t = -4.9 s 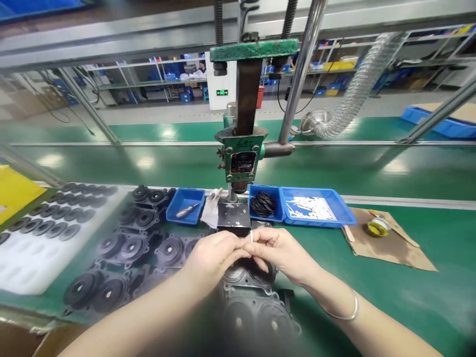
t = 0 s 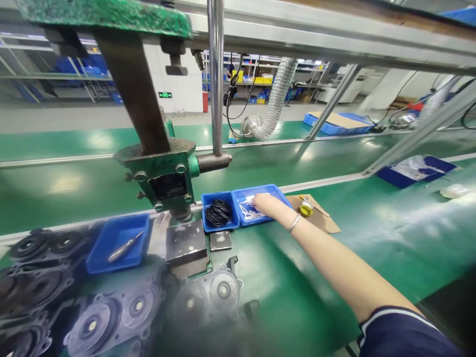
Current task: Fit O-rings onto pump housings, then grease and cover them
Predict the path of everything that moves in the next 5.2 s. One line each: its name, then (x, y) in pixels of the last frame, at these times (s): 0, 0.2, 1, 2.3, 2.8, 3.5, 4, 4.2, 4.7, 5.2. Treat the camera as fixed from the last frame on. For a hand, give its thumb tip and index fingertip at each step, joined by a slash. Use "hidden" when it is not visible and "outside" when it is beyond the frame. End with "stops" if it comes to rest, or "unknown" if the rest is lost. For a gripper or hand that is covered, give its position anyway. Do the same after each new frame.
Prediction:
thin white stick: hidden hidden (244, 202) (123, 299) (117, 304) (108, 326) (109, 330) (116, 315) (110, 312) (156, 284)
small white disc: hidden hidden hidden (90, 314) (109, 309) (116, 307) (112, 317) (108, 314) (92, 319) (3, 298)
right hand: (250, 208)/(253, 204) (251, 208)/(252, 204) (243, 207)/(243, 208) (113, 310)/(129, 296) (118, 305)/(130, 298) (128, 324)/(109, 338) (130, 333)/(107, 346) (129, 315)/(126, 320) (119, 321)/(114, 321) (159, 286)/(161, 281)

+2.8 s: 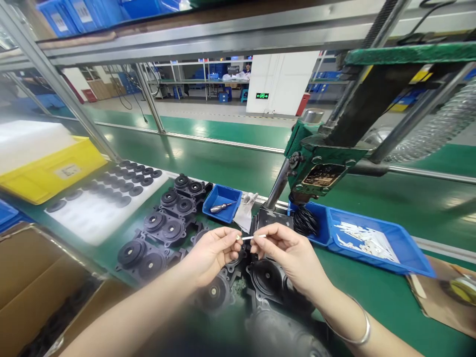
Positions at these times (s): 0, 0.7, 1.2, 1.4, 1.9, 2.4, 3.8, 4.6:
thin white stick: (251, 237) (249, 246) (247, 248) (248, 243) (247, 239) (266, 243) hidden hidden
small white disc: (238, 238) (244, 240) (243, 243) (242, 240) (238, 236) (181, 202) hidden hidden
left hand: (240, 233)/(239, 236) (243, 239)/(242, 237) (245, 244)/(241, 238) (246, 244)/(241, 238) (240, 235)/(238, 240) (184, 195)/(182, 198) (187, 212)/(187, 213) unknown
right hand: (257, 238)/(256, 239) (257, 253)/(253, 252) (256, 259)/(250, 256) (256, 249)/(253, 251) (251, 248)/(248, 246) (271, 245)/(267, 243) (342, 253)/(333, 253) (327, 235)/(327, 224)

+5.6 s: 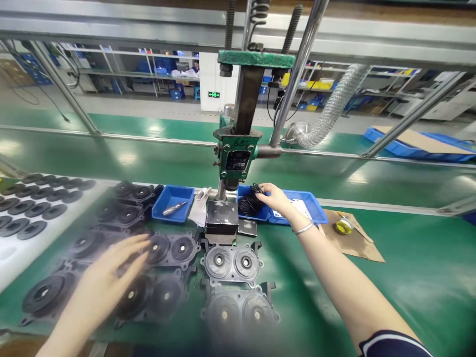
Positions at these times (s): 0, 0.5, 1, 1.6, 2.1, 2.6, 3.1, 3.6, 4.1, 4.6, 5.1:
bunch of black O-rings: (255, 194) (265, 184) (183, 262) (152, 273) (125, 300) (14, 315) (46, 254) (36, 224) (86, 216) (93, 216) (92, 216)
single black O-ring: hidden hidden hidden hidden (157, 267) (138, 265) (80, 219) (95, 193) (124, 186) stops
left hand: (145, 258)/(147, 245) (175, 267)/(182, 251) (188, 260)/(197, 231) (157, 256)/(167, 239) (143, 274)/(151, 249) (73, 250)/(88, 249) (76, 227)/(80, 217) (52, 198)/(67, 197) (98, 195)/(111, 189) (105, 198)/(115, 190) (105, 198)/(115, 190)
right hand: (256, 195)/(259, 197) (270, 182)/(270, 190) (183, 277)/(184, 275) (163, 266)/(174, 268) (157, 267)/(172, 268) (141, 253)/(148, 255) (81, 217)/(94, 218) (92, 187)/(103, 189) (125, 179)/(126, 181) stops

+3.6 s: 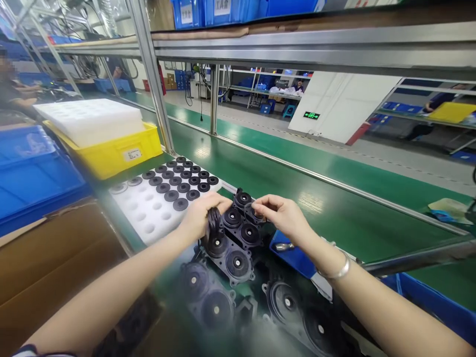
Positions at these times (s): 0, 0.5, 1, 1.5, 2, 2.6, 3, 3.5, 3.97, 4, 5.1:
bunch of black O-rings: (213, 224) (222, 221) (222, 221) (222, 221) (222, 221) (221, 222) (222, 221) stops
single black O-ring: (249, 210) (245, 195) (248, 195) (249, 195) (250, 194) (250, 195) (251, 195) (251, 194) (252, 195) (253, 195) (260, 197)
left hand: (229, 205)/(231, 206) (235, 204)/(241, 201) (234, 207)/(241, 202) (234, 207)/(240, 201) (234, 208)/(241, 200) (235, 207)/(240, 202) (235, 208)/(242, 200) (235, 208)/(241, 201) (237, 210)/(240, 204) (237, 209)/(241, 204) (240, 210)/(247, 206)
right hand: (254, 206)/(254, 208) (246, 192)/(246, 195) (245, 191)/(245, 193) (246, 192)/(245, 193) (246, 191)/(247, 194) (247, 192)/(246, 194) (250, 193)/(248, 195) (251, 194)/(251, 198) (253, 198)/(259, 202) (253, 198)/(260, 202) (257, 205)/(266, 207)

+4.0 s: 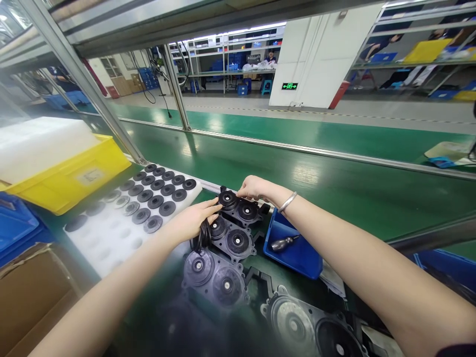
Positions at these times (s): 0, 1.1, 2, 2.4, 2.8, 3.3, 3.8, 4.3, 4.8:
bunch of black O-rings: (203, 236) (206, 233) (212, 232) (214, 235) (215, 235) (216, 232) (202, 224) (204, 232) (205, 234)
single black O-ring: (227, 198) (234, 199) (236, 200) (236, 200) (236, 200) (236, 200) (225, 200) stops
left hand: (218, 216)/(223, 207) (221, 216)/(230, 208) (213, 214)/(233, 208) (209, 215)/(233, 208) (210, 216)/(235, 207) (206, 217)/(234, 206) (207, 204)/(215, 196) (202, 218)/(217, 205) (202, 220)/(219, 207)
right hand: (237, 196)/(244, 199) (242, 204)/(252, 203) (241, 206)/(247, 207) (249, 204)/(248, 206) (252, 206)/(247, 207) (251, 210)/(241, 207) (238, 221)/(231, 199) (231, 219)/(226, 204) (229, 222)/(223, 209)

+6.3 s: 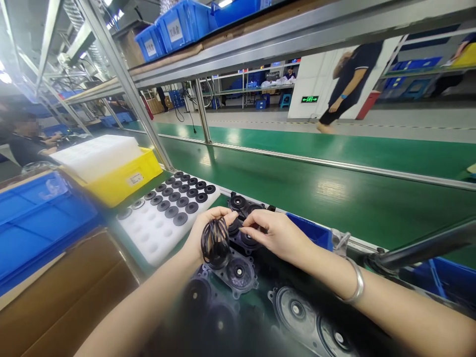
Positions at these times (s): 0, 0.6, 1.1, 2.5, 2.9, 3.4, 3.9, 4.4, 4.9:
bunch of black O-rings: (215, 241) (222, 234) (226, 223) (243, 244) (242, 245) (242, 245) (243, 246) (241, 247) (240, 237)
single black O-ring: (236, 227) (254, 209) (257, 211) stops
left hand: (240, 214)/(234, 218) (247, 215)/(241, 220) (239, 204)/(241, 212) (247, 226)/(252, 219) (244, 228)/(254, 222) (245, 228)/(254, 222) (242, 228)/(254, 223) (243, 229)/(253, 222) (242, 221)/(251, 216)
right hand: (242, 229)/(248, 233) (251, 202)/(251, 202) (254, 202)/(259, 207) (257, 205)/(262, 205) (269, 207)/(263, 208) (275, 214)/(274, 221) (271, 219)/(265, 223) (275, 216)/(269, 216) (272, 218)/(270, 220)

